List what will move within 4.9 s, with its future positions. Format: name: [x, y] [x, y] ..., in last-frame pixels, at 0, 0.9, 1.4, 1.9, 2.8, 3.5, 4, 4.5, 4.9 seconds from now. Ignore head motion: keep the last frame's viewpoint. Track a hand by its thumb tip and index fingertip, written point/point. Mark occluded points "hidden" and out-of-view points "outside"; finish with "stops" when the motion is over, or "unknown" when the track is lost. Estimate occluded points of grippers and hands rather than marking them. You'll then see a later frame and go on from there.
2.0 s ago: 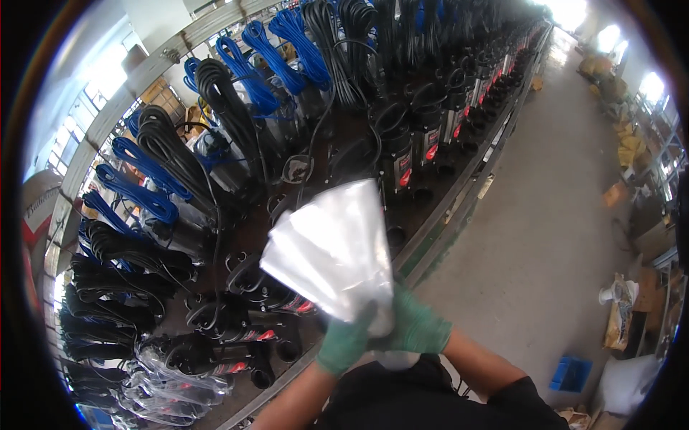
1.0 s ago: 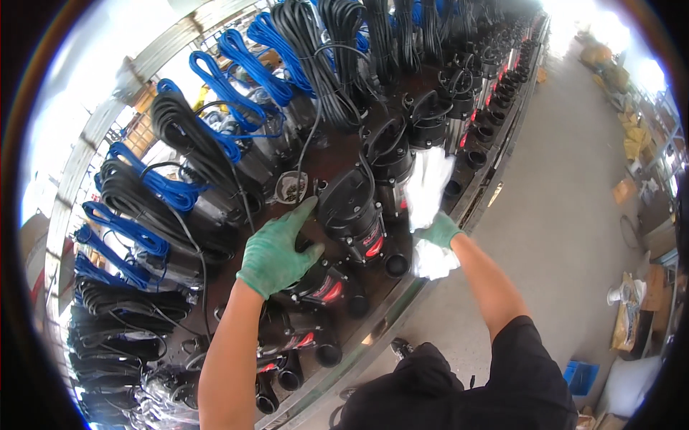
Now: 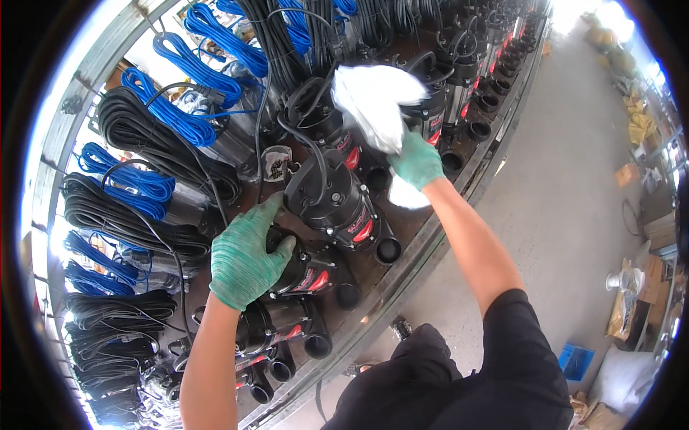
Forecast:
bundle of clear plastic bags: [385, 124] [412, 186] [416, 175] [412, 167] [427, 205] stops
clear plastic bag: hidden hidden hidden hidden [384, 267] [287, 336] [277, 372] [274, 392] [267, 390]
left hand: [286, 244]/[279, 197] [286, 237]/[277, 199] [286, 236]/[278, 201] [303, 255]/[293, 239] [354, 246]/[358, 242] [185, 404]/[179, 394] [210, 427]/[204, 417] [260, 418]/[261, 415] [244, 418]/[258, 414]
right hand: [392, 161]/[400, 136] [415, 172]/[412, 168] [410, 124]/[406, 118] [435, 146]/[431, 137] [393, 255]/[393, 229] [392, 267]/[408, 232] [393, 296]/[389, 287] [276, 429]/[268, 412] [280, 429]/[266, 417]

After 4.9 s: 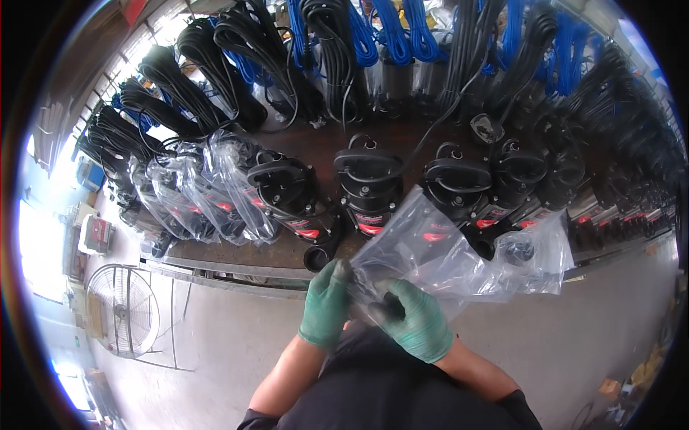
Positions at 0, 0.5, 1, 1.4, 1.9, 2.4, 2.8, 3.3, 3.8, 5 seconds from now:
clear plastic bag: [425, 258] [421, 254] [419, 247] [420, 253] [420, 262] [426, 271] [397, 259] [371, 269] [345, 276] [365, 287]
left hand: [348, 267]/[360, 276] [354, 280]/[352, 282] [348, 274]/[352, 277] [339, 281]/[338, 277] [339, 285]/[338, 284] [325, 271]/[335, 273] [294, 254]/[298, 240] [232, 239]/[246, 233] [209, 277]/[215, 272] [323, 296]/[342, 278]
right hand: [373, 308]/[381, 284] [355, 296]/[363, 278] [359, 284]/[364, 270] [360, 285]/[358, 276] [354, 286]/[353, 276] [354, 286]/[354, 279] [384, 324]/[381, 304] [468, 292]/[476, 275] [442, 276]/[440, 266] [385, 262]/[383, 267]

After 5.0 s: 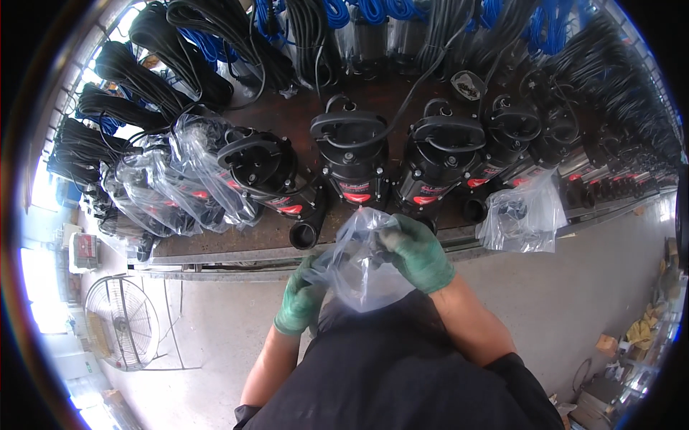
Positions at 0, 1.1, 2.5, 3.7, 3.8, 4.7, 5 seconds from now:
clear plastic bag: [361, 261] [346, 276] [340, 278] [365, 277] [360, 278] [314, 279] [303, 279]
black and steel pump with red label: [269, 175] [269, 175] [246, 195] [230, 193] [226, 200] [242, 237] [273, 253]
left hand: [318, 277]/[335, 254] [290, 268]/[291, 266] [303, 268]/[299, 269] [310, 226]/[313, 217] [307, 227]/[310, 219] [279, 224]/[285, 223] [272, 227]/[276, 224]
right hand: [381, 233]/[378, 239] [370, 276]/[371, 259] [246, 198]/[251, 184] [224, 160]/[247, 146] [221, 171]/[243, 157] [251, 256]/[268, 248] [295, 305]/[299, 284]

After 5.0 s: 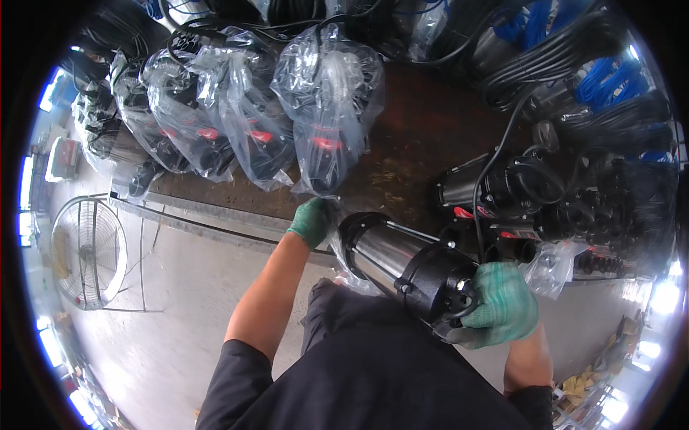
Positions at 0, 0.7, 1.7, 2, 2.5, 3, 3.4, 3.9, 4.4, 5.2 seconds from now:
clear plastic bag: [350, 269] [342, 268] [471, 216] [448, 187] [464, 210] [529, 245] [465, 275] [465, 246] [452, 249] [426, 187]
black and steel pump with red label: [409, 269] [405, 271] [448, 250] [460, 213] [482, 230] [482, 230] [482, 230] [463, 235] [458, 236] [422, 178]
left hand: [324, 200]/[331, 198] [337, 224]/[343, 207] [529, 82]/[522, 86] [427, 22]/[449, 47] [324, 74]/[339, 35] [459, 231]/[485, 169] [457, 208]/[488, 183] [438, 216]/[480, 167] [442, 175]/[467, 161] [429, 120]/[451, 114]
right hand: [448, 338]/[460, 318] [437, 356]/[443, 333] [419, 233]/[432, 215] [451, 168]/[460, 151] [507, 190]/[501, 185] [457, 272]/[455, 264] [455, 233]/[470, 203] [453, 207]/[442, 218] [461, 197]/[478, 173] [365, 230]/[364, 224]

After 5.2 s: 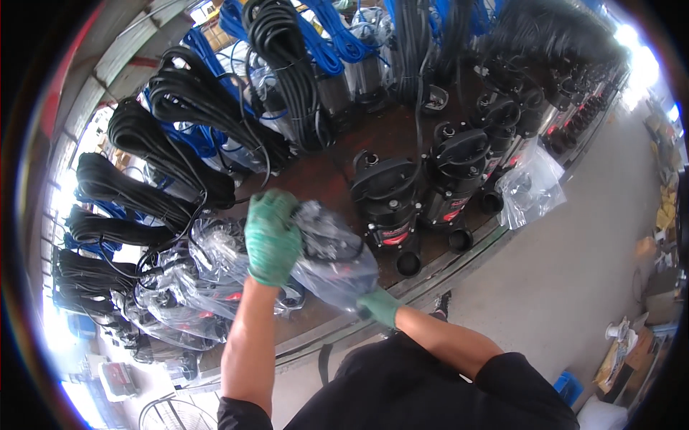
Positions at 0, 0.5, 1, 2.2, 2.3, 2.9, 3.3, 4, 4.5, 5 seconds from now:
clear plastic bag: [332, 258] [315, 232] [314, 222] [302, 222] stops
black and steel pump with red label: [328, 253] [315, 227] [316, 219] [303, 224] stops
clear plastic bag: hidden hidden [530, 193] [466, 220] [464, 230] [471, 225] [465, 231] [491, 253] [465, 281] [391, 385]
left hand: [287, 223]/[294, 206] [264, 195]/[268, 175] [273, 216]/[255, 187] [366, 273]/[349, 268] [372, 286]/[353, 281] [495, 242]/[491, 245] [496, 252]/[491, 251] [451, 293]/[446, 290] [438, 322]/[431, 315] [338, 426]/[350, 426]
right hand: [355, 303]/[352, 299] [410, 274]/[405, 261] [527, 165]/[531, 159] [534, 222]/[524, 223] [535, 220]/[526, 222] [503, 264]/[497, 247] [498, 268]/[492, 257] [509, 198]/[509, 202] [466, 255]/[464, 257] [394, 368]/[376, 369]

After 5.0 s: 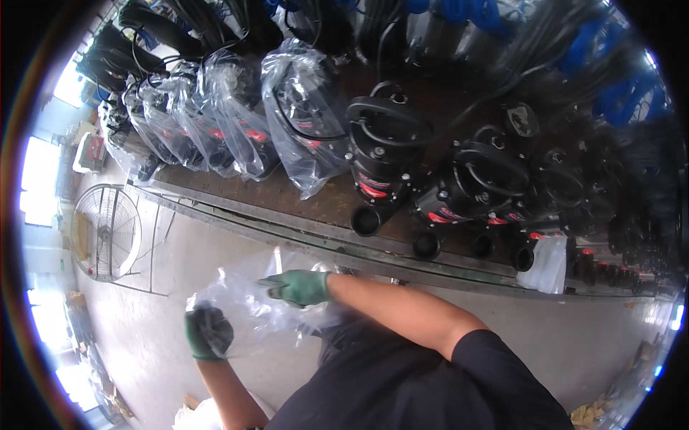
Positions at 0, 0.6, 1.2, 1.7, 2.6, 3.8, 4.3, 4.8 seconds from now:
clear plastic bag: [264, 301] [335, 263] [354, 238] [336, 241] [336, 242] [339, 192] [359, 192] [321, 133]
black and steel pump with red label: [384, 147] [384, 147] [387, 114] [354, 152] [376, 202] [368, 188] [379, 176] [362, 152]
left hand: [199, 295]/[206, 304] [328, 217]/[336, 228] [367, 178]/[371, 183] [353, 185]/[358, 185] [346, 176]/[347, 168] [384, 143]/[386, 138] [369, 118]/[377, 110] [304, 47]/[326, 36]
right hand: [277, 290]/[266, 277] [397, 178]/[385, 143] [363, 63]/[365, 35] [380, 114]/[355, 95] [386, 231]/[397, 232] [334, 208]/[371, 216] [373, 124]/[397, 153] [342, 118]/[362, 112]

